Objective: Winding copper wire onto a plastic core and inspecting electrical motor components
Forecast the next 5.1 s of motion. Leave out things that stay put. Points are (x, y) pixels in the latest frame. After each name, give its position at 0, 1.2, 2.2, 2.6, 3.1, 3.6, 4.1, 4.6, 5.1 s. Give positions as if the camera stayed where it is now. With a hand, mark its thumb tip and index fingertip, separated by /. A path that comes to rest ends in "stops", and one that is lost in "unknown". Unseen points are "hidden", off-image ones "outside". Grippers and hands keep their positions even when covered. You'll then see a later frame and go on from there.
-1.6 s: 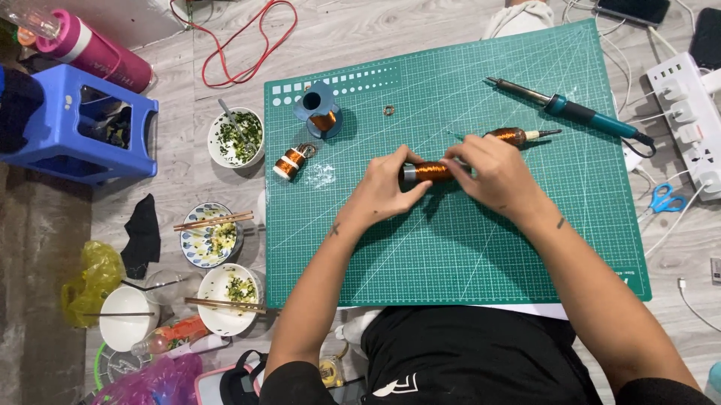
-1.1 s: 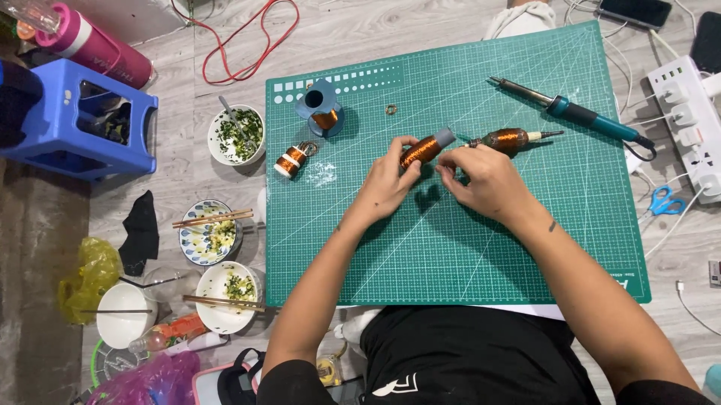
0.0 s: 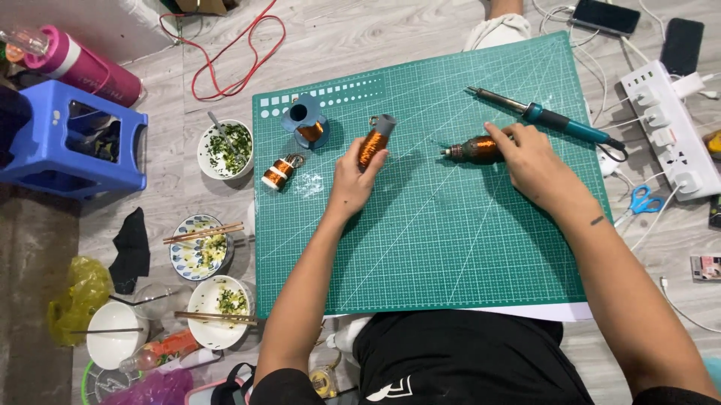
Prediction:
grey plastic tube wound with copper wire: (373, 144) (264, 212) (418, 214) (418, 178) (413, 189) (420, 185) (410, 164) (391, 151) (401, 183)
left hand: (388, 147)/(381, 145) (301, 238)/(294, 195) (422, 227)/(416, 217) (424, 190)/(413, 183) (422, 195)/(416, 203) (426, 195)/(419, 191) (416, 178)/(405, 159) (404, 161)/(390, 143) (414, 194)/(409, 191)
right hand: (513, 152)/(490, 122) (518, 145)/(495, 114) (435, 195)/(439, 193) (439, 187)/(442, 190) (436, 188)/(435, 187) (438, 188)/(437, 187) (443, 184)/(434, 178) (430, 181)/(420, 180) (431, 186)/(433, 188)

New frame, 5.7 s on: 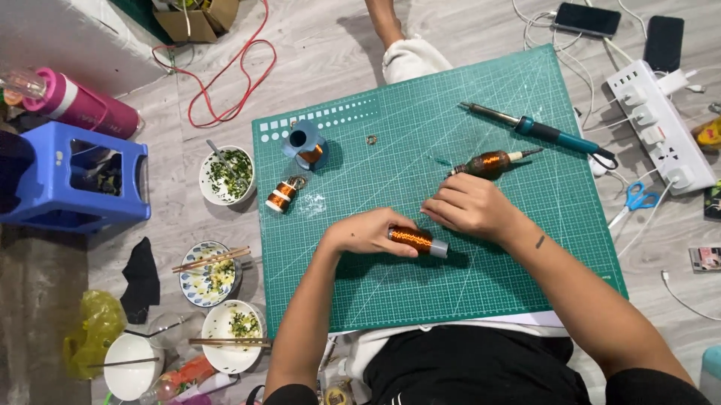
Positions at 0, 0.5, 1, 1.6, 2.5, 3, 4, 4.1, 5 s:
grey plastic tube wound with copper wire: (410, 237) (389, 195) (387, 181) (393, 216) (381, 176) (358, 164) (339, 158) (338, 158) (354, 167)
left hand: (415, 254)/(416, 243) (396, 208)/(393, 196) (399, 192)/(393, 189) (407, 225)/(397, 228) (397, 185)/(386, 169) (373, 164)/(377, 168) (349, 154)/(356, 156) (346, 154)/(354, 157) (371, 166)/(372, 163)
right hand: (424, 207)/(426, 202) (412, 210)/(413, 206) (411, 209)/(404, 205) (409, 210)/(408, 212) (411, 194)/(412, 190) (436, 185)/(424, 177) (420, 192)/(412, 187) (416, 201)/(408, 196) (456, 132)/(451, 137)

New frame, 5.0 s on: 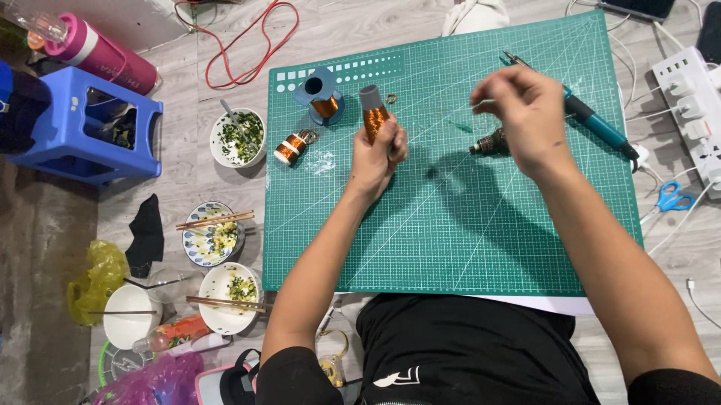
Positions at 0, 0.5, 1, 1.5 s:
grey plastic tube wound with copper wire: (376, 121) (357, 114) (351, 115) (357, 114)
left hand: (394, 120)/(395, 120) (373, 110)/(374, 115) stops
right hand: (490, 82)/(484, 87) (621, 46)/(618, 76) outside outside

